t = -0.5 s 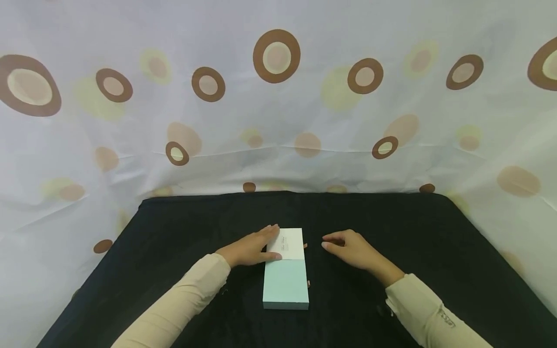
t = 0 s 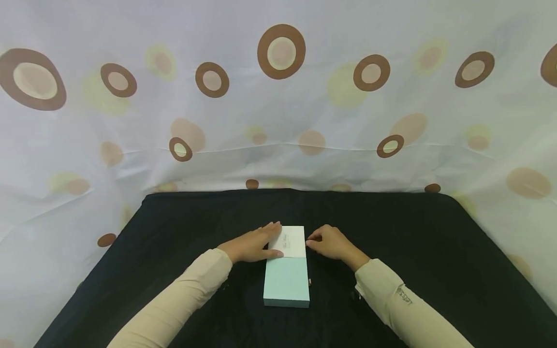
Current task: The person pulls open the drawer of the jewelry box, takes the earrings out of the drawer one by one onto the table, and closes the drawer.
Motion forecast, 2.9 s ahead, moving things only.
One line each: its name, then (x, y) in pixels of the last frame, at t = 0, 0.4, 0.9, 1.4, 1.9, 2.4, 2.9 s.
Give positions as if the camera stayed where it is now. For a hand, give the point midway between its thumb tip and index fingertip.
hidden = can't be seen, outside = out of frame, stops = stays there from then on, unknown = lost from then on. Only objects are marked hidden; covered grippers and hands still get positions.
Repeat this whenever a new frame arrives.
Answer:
right hand: (312, 240) (311, 244) (311, 244) (314, 244) (314, 244) (321, 244) (328, 243)

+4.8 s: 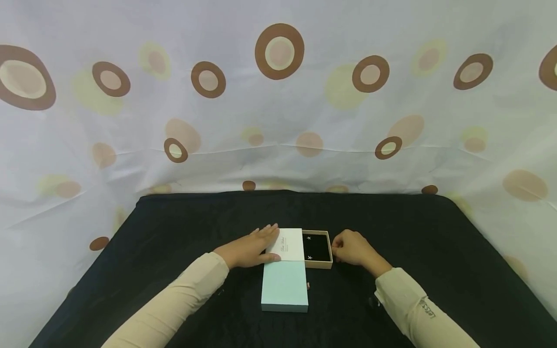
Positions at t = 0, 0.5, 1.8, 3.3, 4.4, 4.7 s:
right hand: (338, 249) (337, 250) (317, 234) stops

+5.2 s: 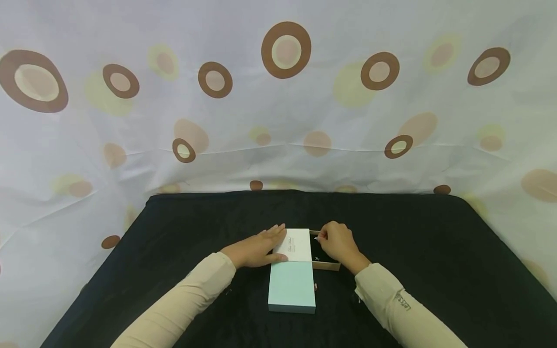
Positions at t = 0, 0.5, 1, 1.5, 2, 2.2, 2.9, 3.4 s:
small silver earring: (316, 238) (316, 236) (317, 237) (316, 236) (335, 226) (343, 230) (347, 247) (350, 251)
right hand: (324, 237) (324, 236) (324, 236) (324, 235) (341, 225) (349, 229) (354, 243) (356, 246)

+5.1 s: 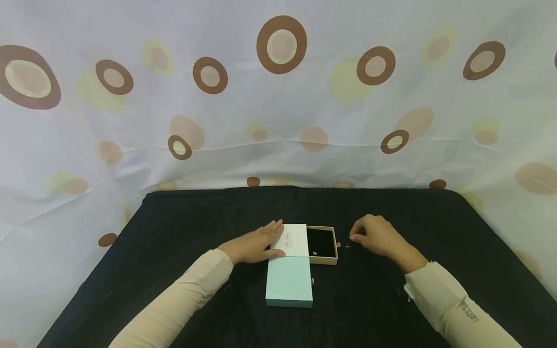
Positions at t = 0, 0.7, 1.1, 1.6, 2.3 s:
right hand: (354, 236) (323, 247) stops

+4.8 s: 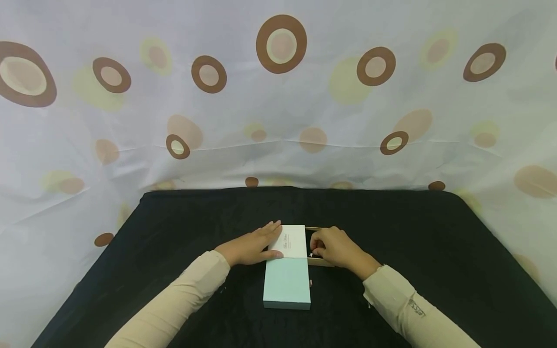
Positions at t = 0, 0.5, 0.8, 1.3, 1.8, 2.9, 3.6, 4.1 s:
small silver earring: (312, 254) (311, 255) (312, 255) (312, 255) (326, 241) (351, 249) stops
right hand: (318, 248) (320, 250) (320, 250) (320, 249) (333, 240) (357, 245) stops

